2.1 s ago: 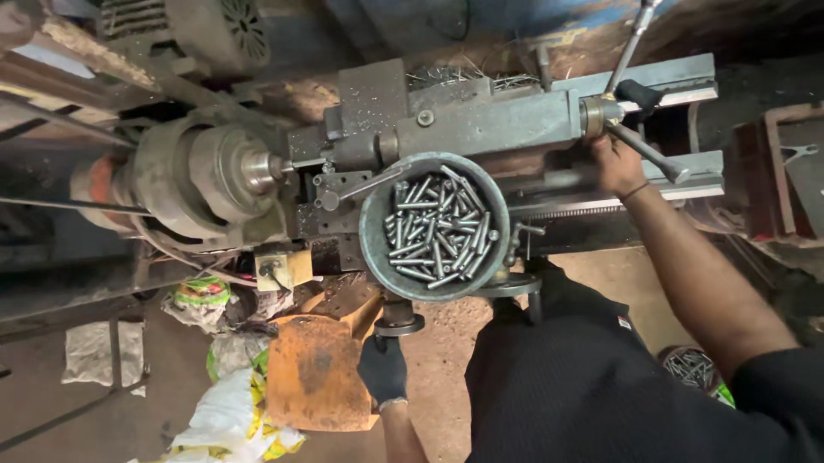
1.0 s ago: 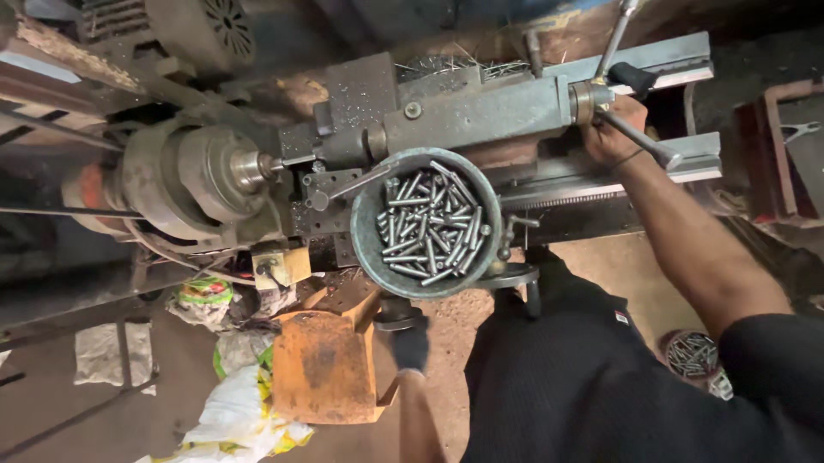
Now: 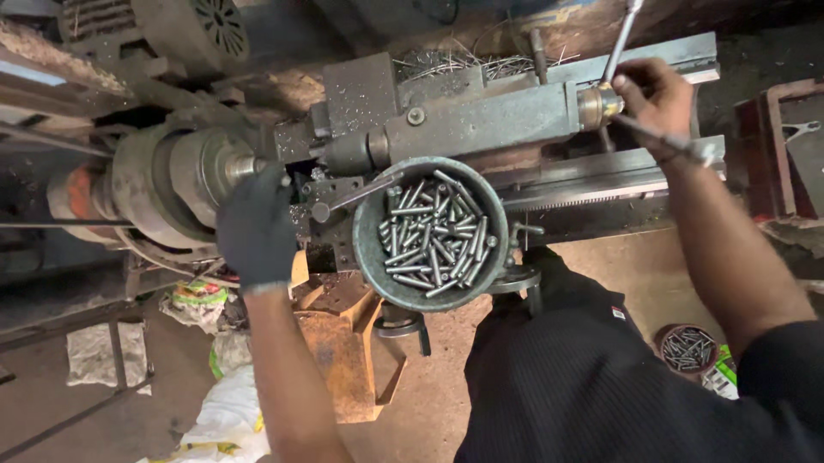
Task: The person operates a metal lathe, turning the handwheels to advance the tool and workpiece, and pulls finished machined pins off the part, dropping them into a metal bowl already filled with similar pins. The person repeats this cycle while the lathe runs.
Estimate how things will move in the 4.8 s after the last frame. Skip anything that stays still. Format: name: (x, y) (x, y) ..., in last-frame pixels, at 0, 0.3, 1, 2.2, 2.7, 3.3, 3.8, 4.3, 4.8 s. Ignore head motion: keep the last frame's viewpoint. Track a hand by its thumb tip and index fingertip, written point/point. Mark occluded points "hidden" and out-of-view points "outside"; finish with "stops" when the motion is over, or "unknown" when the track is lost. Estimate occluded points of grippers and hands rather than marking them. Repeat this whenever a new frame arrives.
spoked tailstock handwheel: (605, 105) (605, 110) (608, 96) (613, 94) (609, 95) (612, 107) (613, 109) (621, 88) (610, 100)
left hand: (282, 194)/(275, 172) (292, 168)/(303, 161) (300, 169)/(306, 145) (420, 330)/(413, 337) (422, 310)/(410, 305) (402, 327)/(374, 308) (404, 326)/(370, 318) (381, 329)/(396, 333) (382, 316)/(360, 309)
right hand: (619, 82)/(620, 70) (609, 101)/(601, 86) (628, 136)/(609, 133) (626, 133)/(609, 171) (621, 137)/(606, 173) (625, 148)/(610, 181) (625, 150)/(611, 181) (597, 124)/(612, 135) unknown

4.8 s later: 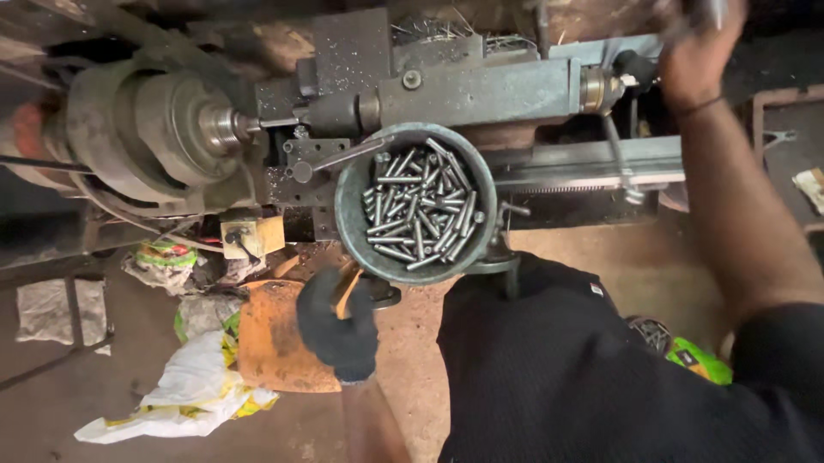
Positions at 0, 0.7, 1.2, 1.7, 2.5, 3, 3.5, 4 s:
spoked tailstock handwheel: (609, 85) (589, 100) (590, 101) (597, 101) (600, 99) (600, 93) stops
steel pin: hidden hidden (286, 201) hidden hidden hidden hidden (274, 128)
left hand: (361, 284)/(338, 275) (439, 223)/(442, 198) (256, 189)/(272, 172) (265, 116)/(267, 97) (272, 131)/(289, 116) (270, 129)/(287, 117) (273, 126)/(287, 108) (325, 274)/(323, 273)

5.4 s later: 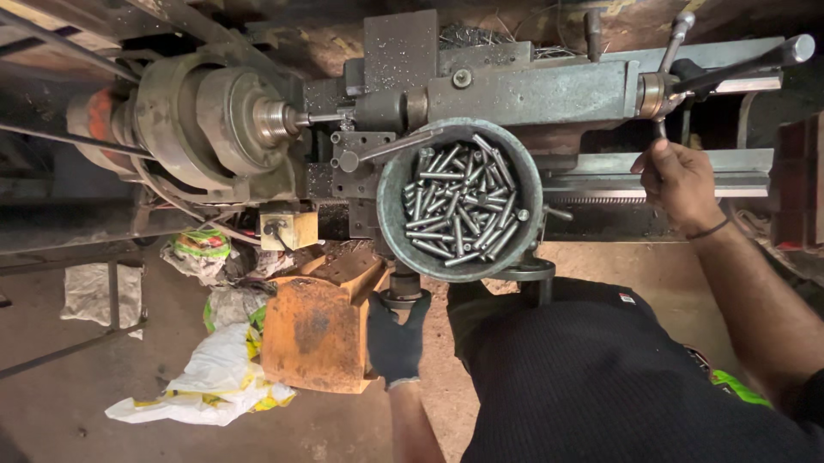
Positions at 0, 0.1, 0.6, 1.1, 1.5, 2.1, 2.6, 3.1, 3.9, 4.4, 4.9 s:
spoked tailstock handwheel: (664, 95) (664, 96) (667, 98) (662, 99) (659, 97) (649, 102) (648, 104) (648, 108) (645, 106) (642, 103) (649, 99)
steel pin: hidden hidden hidden hidden hidden (362, 208) (285, 128) (328, 127) (325, 125) (319, 123) (319, 123)
steel pin: hidden hidden hidden hidden hidden (357, 192) (278, 139) hidden hidden hidden hidden
left hand: (427, 297)/(386, 289) (421, 302)/(379, 292) (405, 317)/(408, 321) (375, 279)/(358, 271) (485, 216)/(500, 198) (385, 220)/(369, 187) (309, 142)/(305, 121) (315, 128)/(330, 113) (313, 128)/(327, 116) (297, 206)/(293, 210) (381, 306)/(395, 314)
right hand: (660, 140)/(641, 171) (662, 141)/(641, 172) (640, 142)/(656, 168) (722, 28)/outside (707, 51)/(726, 10) (653, 81)/(675, 43) (652, 86)/(675, 45) (656, 93)/(673, 44) (691, 118)/(683, 157) (655, 136)/(631, 179) (660, 135)/(640, 181)

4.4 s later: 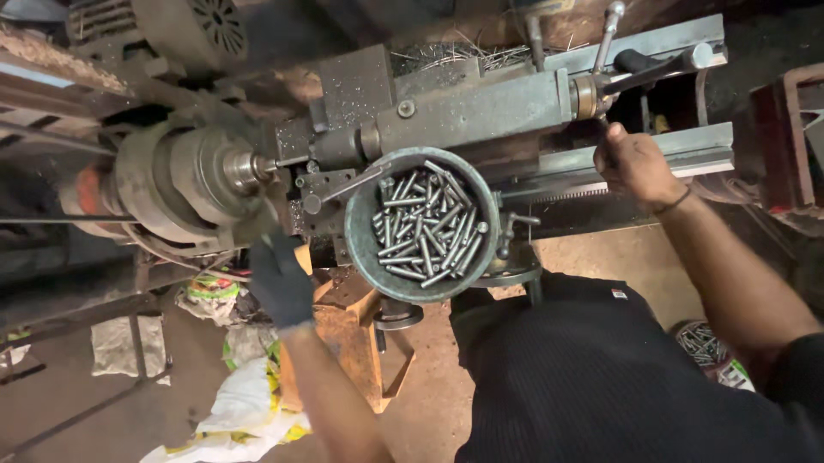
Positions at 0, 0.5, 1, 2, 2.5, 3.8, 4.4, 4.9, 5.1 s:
spoked tailstock handwheel: (599, 95) (603, 90) (605, 91) (612, 88) hidden (602, 92) (605, 79) stops
left hand: (285, 243)/(283, 246) (385, 325)/(399, 331) (368, 327)/(375, 335) (371, 331)/(379, 338) (300, 301)/(308, 308) (286, 201)/(278, 186) (376, 311)/(397, 306) (389, 322)/(382, 296) (400, 317)/(380, 297)
right hand: (616, 125)/(602, 169) (620, 124)/(611, 169) (623, 124)/(607, 168) (597, 134)/(612, 152) unknown

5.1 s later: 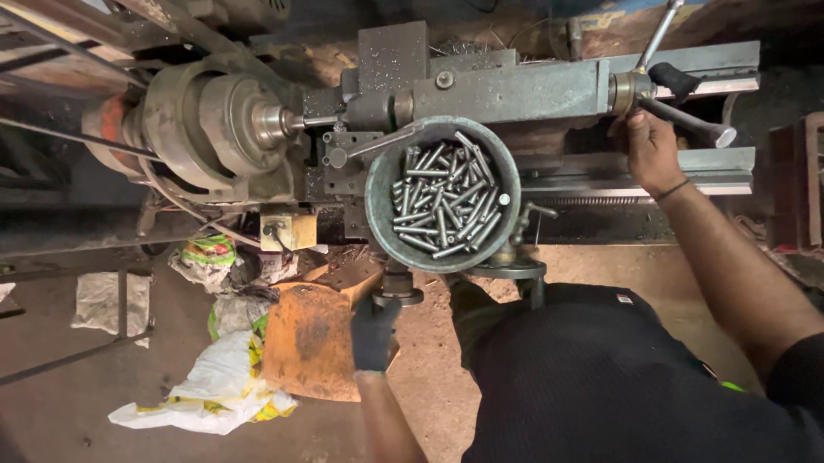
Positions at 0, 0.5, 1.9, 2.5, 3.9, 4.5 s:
spoked tailstock handwheel: (637, 91) (638, 96) (629, 93) (624, 95) (620, 98) (620, 101)
small cross-slide handwheel: (398, 296) (398, 296) hidden hidden (427, 286) (427, 286)
left hand: (398, 299)/(380, 277) (409, 298)/(371, 290) (480, 238)/(458, 215) (456, 234)/(452, 227) (476, 176)/(449, 165) (407, 171)/(425, 177)
right hand: (638, 116)/(615, 135) (636, 119)/(615, 136) (672, 52)/(683, 32) (621, 85)/(616, 78) (630, 96)/(605, 105) (635, 100)/(628, 95)

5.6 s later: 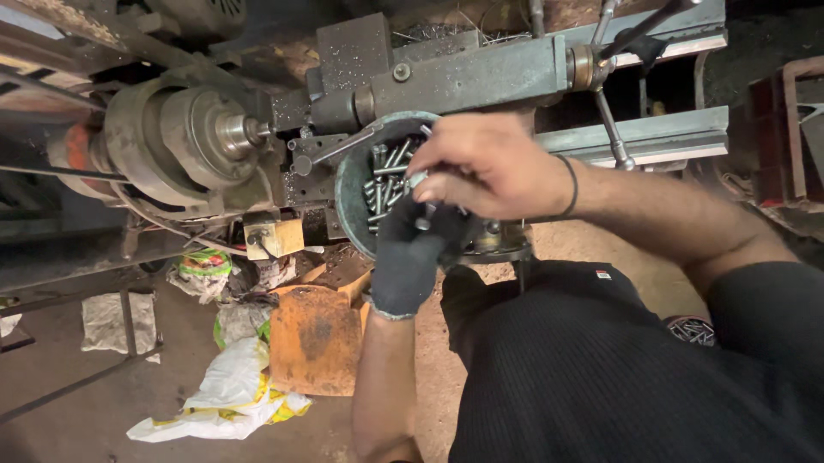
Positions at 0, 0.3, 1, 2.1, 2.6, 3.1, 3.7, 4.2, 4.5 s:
handful of steel pins: (424, 206) (409, 202) (414, 217) (280, 194) (225, 128) (274, 123) (289, 129) (290, 128) (233, 181)
left hand: (444, 210)/(448, 200) (378, 185)/(418, 173) (451, 224)/(463, 212) (295, 192)/(296, 166) (251, 128)/(253, 121) (270, 129)/(286, 111) (280, 133)/(303, 116) (288, 135)/(303, 114) (248, 175)/(244, 167)
right hand: (425, 196)/(421, 170) (447, 239)/(426, 222) (435, 206)/(433, 185) (599, 129)/(606, 134) (647, 102)/(653, 112) (656, 111)/(661, 122) (625, 103)/(630, 89) outside/(785, 107) (662, 108)/(653, 92)

